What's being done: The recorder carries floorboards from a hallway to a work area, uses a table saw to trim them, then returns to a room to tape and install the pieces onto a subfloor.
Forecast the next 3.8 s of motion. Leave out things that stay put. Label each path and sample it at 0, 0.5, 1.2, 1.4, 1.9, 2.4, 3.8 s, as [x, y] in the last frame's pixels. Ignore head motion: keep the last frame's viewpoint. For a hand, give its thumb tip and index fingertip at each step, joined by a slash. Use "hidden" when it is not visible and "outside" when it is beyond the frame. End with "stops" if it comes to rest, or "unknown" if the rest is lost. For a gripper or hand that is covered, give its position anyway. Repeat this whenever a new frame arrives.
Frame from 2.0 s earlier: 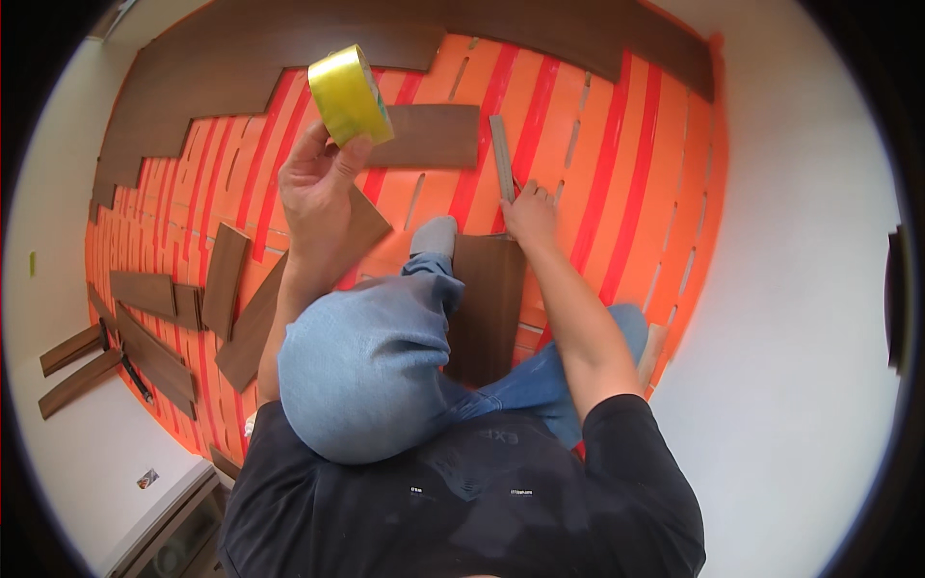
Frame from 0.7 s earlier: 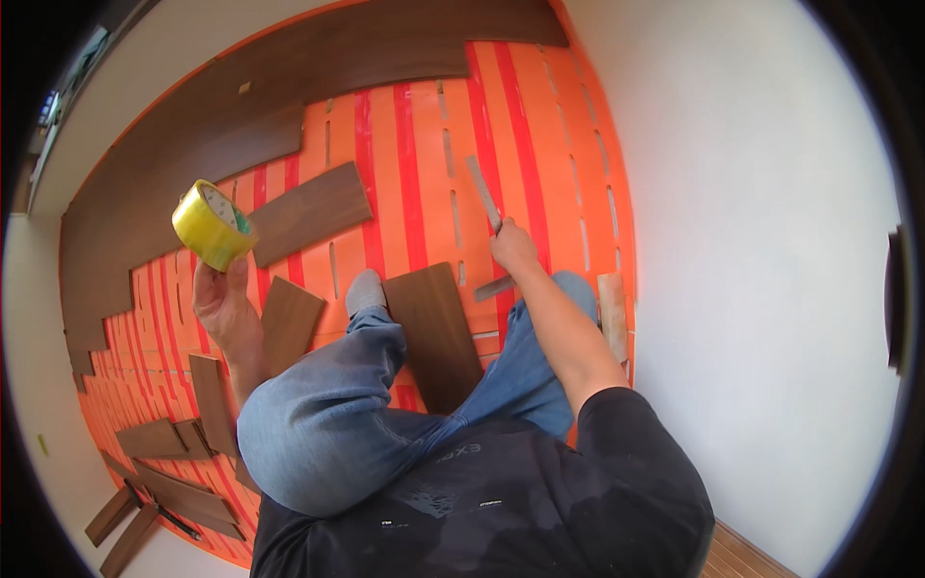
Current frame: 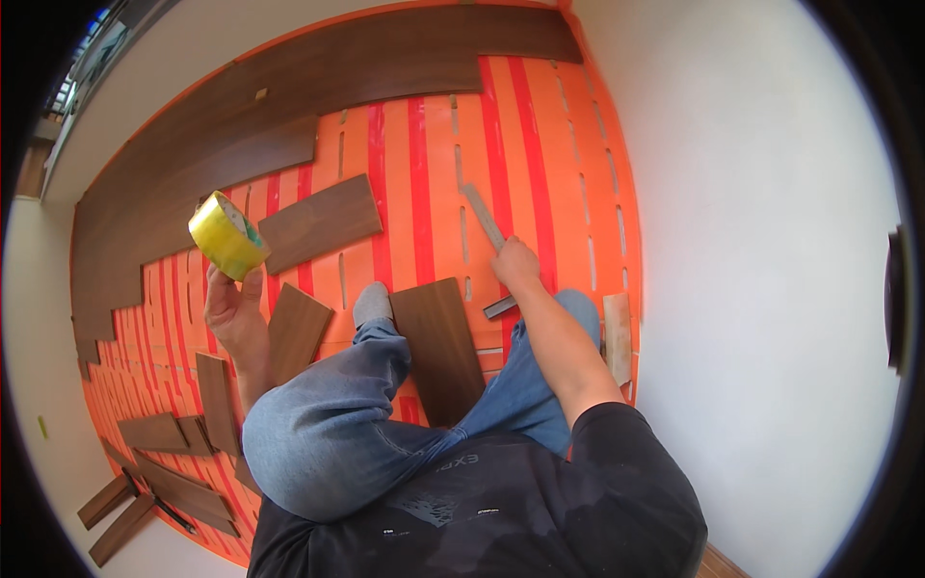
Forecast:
yellow tape roll: [228, 236] [230, 236] [205, 247] [195, 297] [294, 232] [428, 231] [423, 267]
metal try square: [497, 240] [499, 237] [503, 230] [494, 225] [422, 312] stops
left hand: [257, 267]/[242, 246] [258, 273]/[243, 253] [234, 271]/[220, 266] [223, 310]/[215, 311] [309, 271]/[298, 263] [372, 267]/[369, 243] [376, 276]/[407, 270]
right hand: [503, 255]/[512, 248] [507, 253]/[518, 241] [513, 250]/[525, 236] [508, 251]/[520, 234] [409, 258]/[405, 227] [435, 289]/[425, 246] [498, 278]/[448, 230]

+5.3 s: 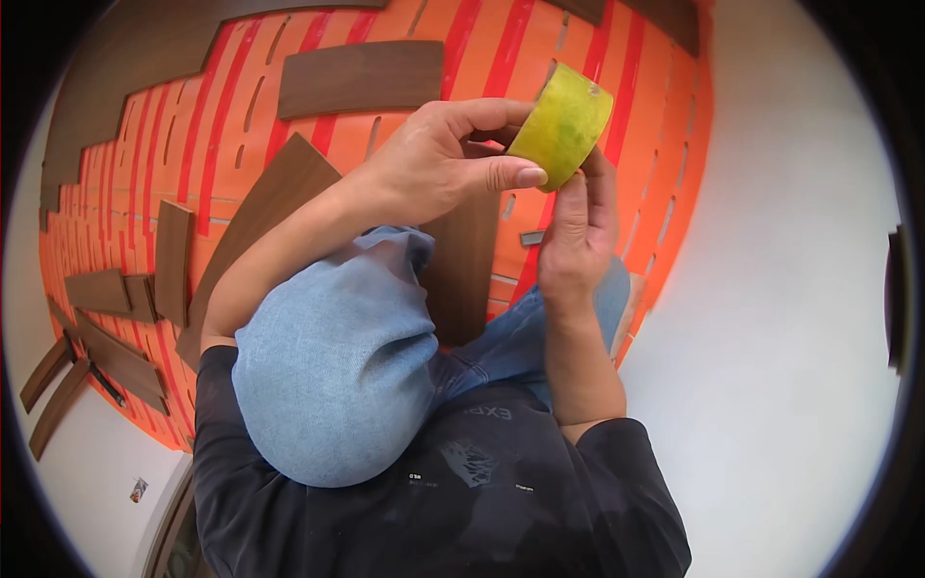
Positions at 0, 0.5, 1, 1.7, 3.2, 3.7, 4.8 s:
yellow tape roll: [561, 126] [550, 131] [543, 126] [549, 121] [535, 117] [534, 118] [500, 85]
left hand: [543, 178]/[556, 135] [522, 157]/[540, 98] [517, 167]/[529, 112] [512, 186]/[533, 157] [517, 184]/[514, 157] [513, 184]/[514, 159] [496, 146]/[497, 128]
right hand: [584, 180]/[568, 141] [556, 175]/[556, 113] [564, 155]/[546, 112] [596, 159]/[563, 132] [581, 155]/[538, 121] [582, 156]/[536, 112] [558, 136]/[570, 120]

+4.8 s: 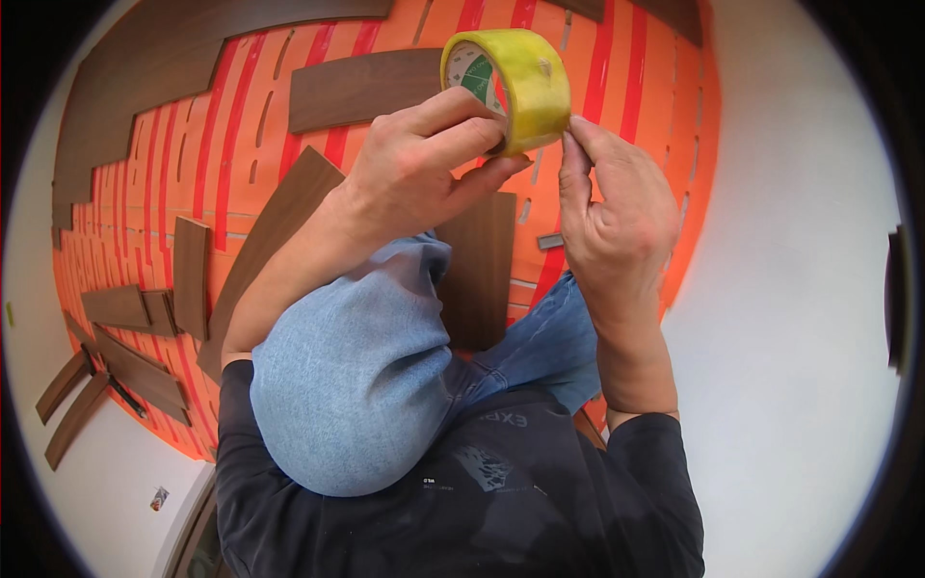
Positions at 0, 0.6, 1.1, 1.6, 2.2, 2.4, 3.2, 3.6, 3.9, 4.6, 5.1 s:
yellow tape roll: [506, 91] [511, 95] [518, 101] [518, 91] [482, 67] [494, 73] [484, 70] [486, 70] [472, 80] [480, 73] [473, 75]
left hand: [507, 153]/[506, 135] [508, 154]/[499, 138] [513, 164]/[501, 145] [509, 149]/[497, 134] [479, 125]/[469, 111] [492, 129]/[482, 110] [487, 132]/[481, 109] [490, 137]/[487, 115] [486, 145]/[481, 123] [492, 138]/[476, 123] [482, 145]/[476, 127]
right hand: [568, 141]/[578, 123] [578, 143]/[587, 136] [571, 147]/[586, 131] [562, 134]/[580, 129] [584, 124]/[628, 91] [525, 122]/[571, 66] [538, 121]/[546, 105] [540, 113]/[541, 113] [535, 123]/[541, 121] [532, 125]/[547, 109] [531, 123]/[544, 122]

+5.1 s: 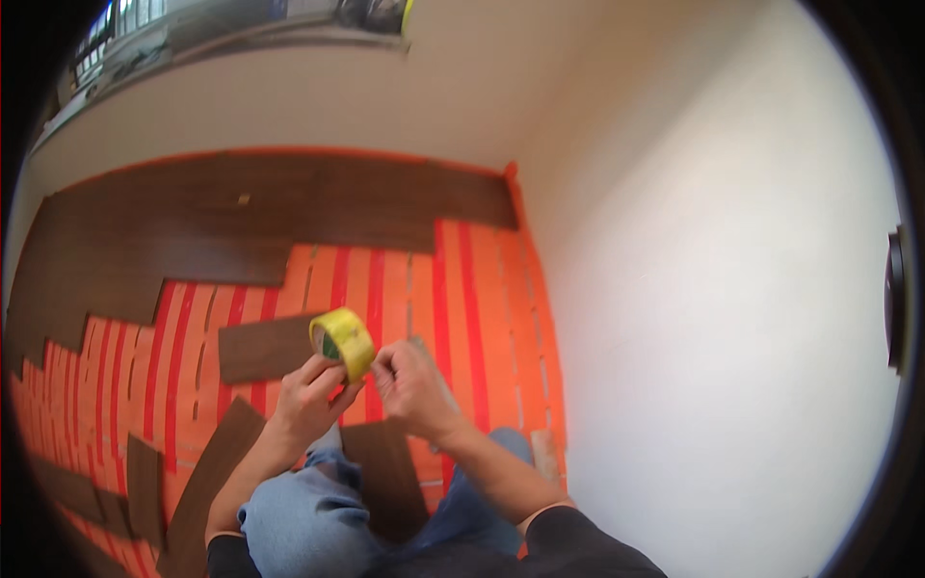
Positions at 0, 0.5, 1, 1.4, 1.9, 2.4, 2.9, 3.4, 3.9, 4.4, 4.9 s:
yellow tape roll: [343, 342] [354, 334] [353, 319] [369, 307] [476, 335] [542, 348] [531, 351] [530, 354] [526, 357] [530, 354] [538, 408]
left hand: [357, 384]/[351, 374] [360, 366]/[348, 360] [363, 353]/[351, 325] [369, 334]/[372, 321] [457, 274]/[445, 275] [508, 234]/[503, 232] [506, 235]/[495, 229] [504, 237]/[500, 234] [503, 234]/[500, 228] [522, 275]/[511, 247] [520, 275]/[510, 246]
right hand: [379, 365]/[386, 362] [376, 358]/[382, 349] [376, 350]/[378, 347] [379, 345]/[382, 333] [465, 352]/[472, 328] [535, 357]/[534, 347] [527, 342]/[520, 346] [525, 342]/[519, 348] [523, 345]/[516, 350] [530, 355]/[524, 355] [534, 410]/[529, 409]

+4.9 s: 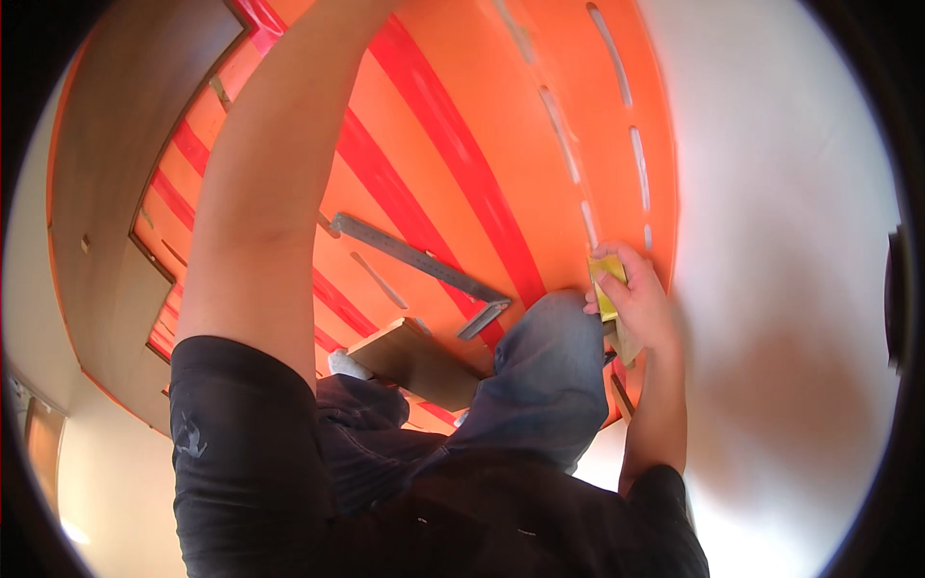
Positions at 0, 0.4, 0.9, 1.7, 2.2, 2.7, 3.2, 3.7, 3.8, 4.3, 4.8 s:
yellow tape roll: [608, 285] [609, 274] [607, 266] [613, 275] [613, 275] [613, 275] [613, 275] [610, 262] [611, 264] [605, 268] [618, 283]
short dark brown floorboard: [416, 363] [416, 363] [416, 363] [411, 359] [342, 388] [316, 340] [315, 325] stops
blue utility knife: hidden hidden hidden [594, 409] [603, 367] [636, 420] [636, 468] [657, 345] [638, 286] [619, 269] [659, 274]
left hand: outside outside [556, 221]/[593, 179] [425, 357]/[441, 335] [305, 412]/[295, 385] [291, 384]/[274, 362] [482, 307]/[483, 286] [578, 253]/[584, 260] [578, 249]/[587, 256] [601, 241]/[610, 249] [598, 243]/[606, 244]
right hand: [602, 275]/[595, 259] [592, 238]/[585, 236] [587, 221]/[584, 230] [621, 353]/[633, 342] [590, 348]/[609, 342] [626, 390]/[637, 385] [641, 439]/[664, 419] [632, 355]/[661, 324] [621, 296]/[655, 264] [608, 288]/[633, 254] [657, 297]/[672, 264]

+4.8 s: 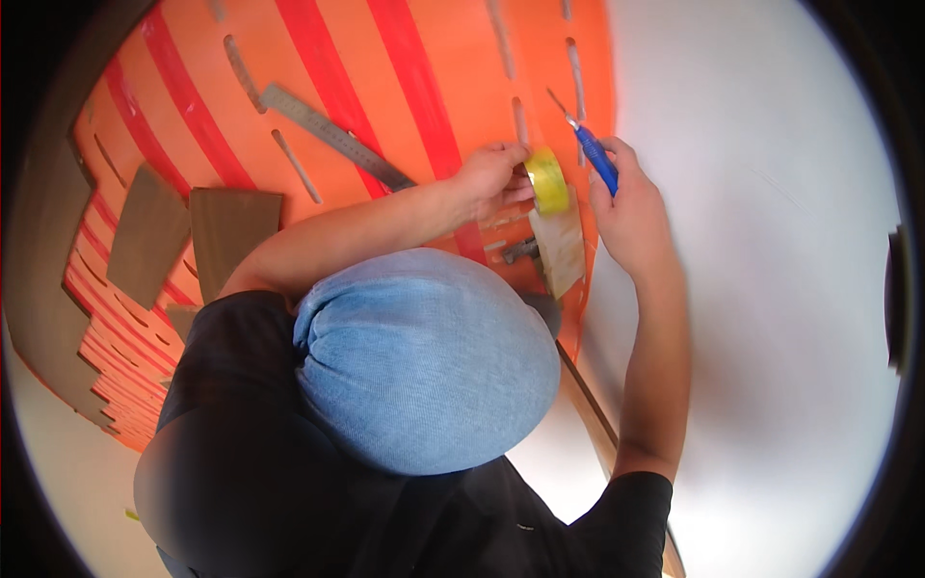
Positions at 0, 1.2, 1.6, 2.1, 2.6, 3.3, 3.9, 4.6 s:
yellow tape roll: [546, 181] [540, 158] [531, 164] [537, 181] [549, 240] [541, 253] [549, 256] [552, 259]
blue utility knife: [590, 144] [548, 284] [523, 287] [494, 290] [465, 294] [465, 294] [465, 294] [521, 264]
pale wooden block: [559, 246] [543, 248] [462, 274] [474, 277] stops
left hand: [524, 148]/[532, 152] [518, 109]/[522, 121] [509, 118]/[516, 129] [532, 99]/[525, 54] [538, 115]/[546, 55] [530, 190]/[557, 153] [529, 218]/[525, 225] [533, 223]/[530, 230]
right hand: [589, 182]/[603, 155] [544, 289]/[561, 275] [481, 279]/[497, 254] [525, 191]/[532, 158] [539, 231]/[536, 223] [532, 215]/[531, 214] [577, 267]/[575, 256] [441, 307]/[442, 299]

